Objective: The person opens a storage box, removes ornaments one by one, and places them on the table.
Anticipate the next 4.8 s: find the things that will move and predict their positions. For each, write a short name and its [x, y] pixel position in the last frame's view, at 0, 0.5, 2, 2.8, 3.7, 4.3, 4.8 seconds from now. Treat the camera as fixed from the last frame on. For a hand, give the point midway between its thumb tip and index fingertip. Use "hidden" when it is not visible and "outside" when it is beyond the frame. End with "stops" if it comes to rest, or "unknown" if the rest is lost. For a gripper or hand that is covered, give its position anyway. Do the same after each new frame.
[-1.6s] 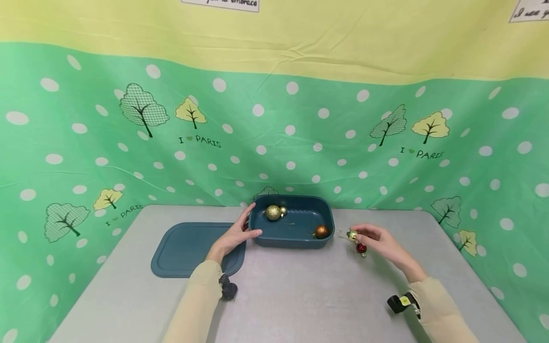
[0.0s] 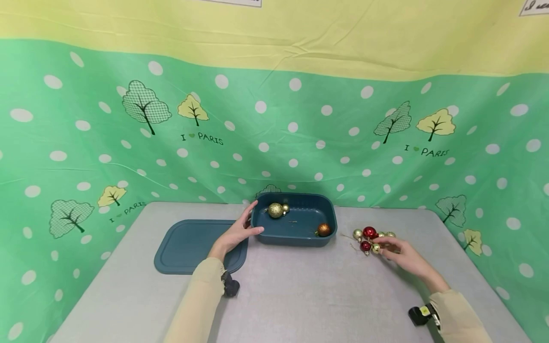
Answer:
right hand: [376, 248] [375, 249] [337, 223] [315, 217] [292, 208] [280, 202] [280, 204]

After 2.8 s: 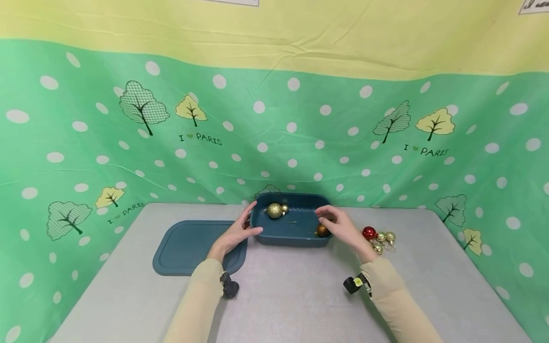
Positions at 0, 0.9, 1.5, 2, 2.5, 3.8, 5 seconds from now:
small shiny gold ornament: [284, 208] [284, 208] [284, 208] [284, 208] [281, 212] [283, 212] [325, 213]
right hand: [315, 217] [291, 208] [280, 203] [279, 205] [276, 212] [276, 211] [319, 213]

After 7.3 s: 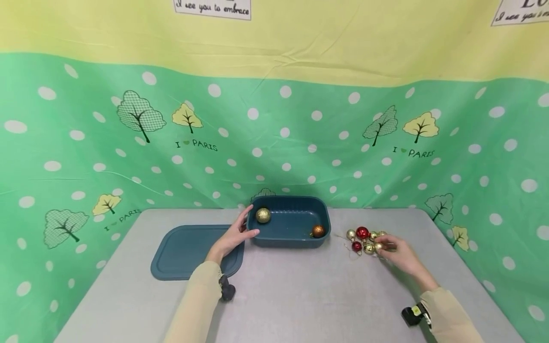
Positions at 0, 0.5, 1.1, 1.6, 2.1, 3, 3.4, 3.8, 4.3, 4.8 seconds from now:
orange ball ornament: [318, 231] [318, 231] [318, 231] [318, 231] [318, 231] [318, 231] [318, 231] [313, 233] [306, 236] [301, 233]
right hand: [375, 249] [375, 250] [375, 250] [379, 239] [356, 240] [320, 227] [311, 224] [301, 222] [294, 224] [289, 234]

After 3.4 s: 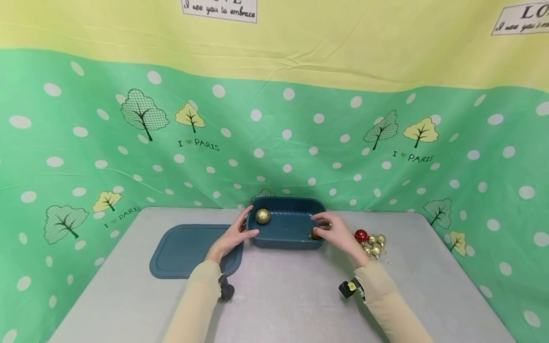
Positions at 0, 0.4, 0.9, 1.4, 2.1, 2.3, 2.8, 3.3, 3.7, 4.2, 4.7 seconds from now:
orange ball ornament: [315, 233] [311, 235] [306, 237] [301, 234] [295, 232] [296, 230] [306, 232] [326, 236] [348, 245] [367, 254] [387, 255]
right hand: [311, 225] [301, 224] [294, 225] [289, 235] [291, 231] [293, 229] [304, 229] [323, 236] [347, 244] [366, 254] [388, 255]

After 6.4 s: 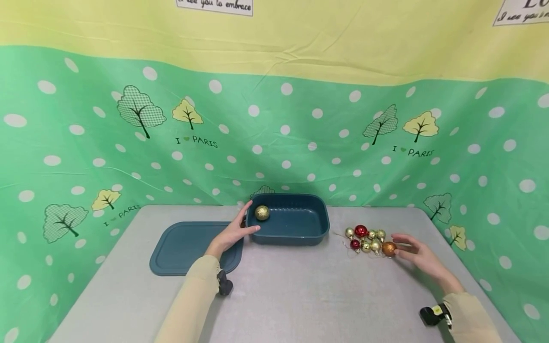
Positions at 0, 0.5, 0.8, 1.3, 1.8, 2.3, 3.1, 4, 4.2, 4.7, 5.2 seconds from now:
right hand: [394, 245] [389, 237] [378, 236] [351, 234] [329, 230] [311, 222] [286, 210] [265, 212] [261, 212] [257, 210] [256, 214]

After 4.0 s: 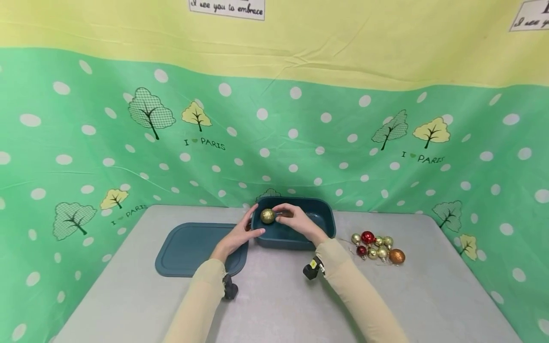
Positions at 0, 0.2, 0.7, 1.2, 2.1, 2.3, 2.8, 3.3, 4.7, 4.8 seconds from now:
large glittery gold ornament: [268, 216] [268, 216] [267, 216] [265, 218] [263, 220] [267, 219] [277, 217] [282, 222] [315, 236] [319, 237]
right hand: [271, 215] [267, 215] [263, 213] [262, 217] [261, 220] [264, 218] [275, 215] [281, 220] [314, 236] [318, 237]

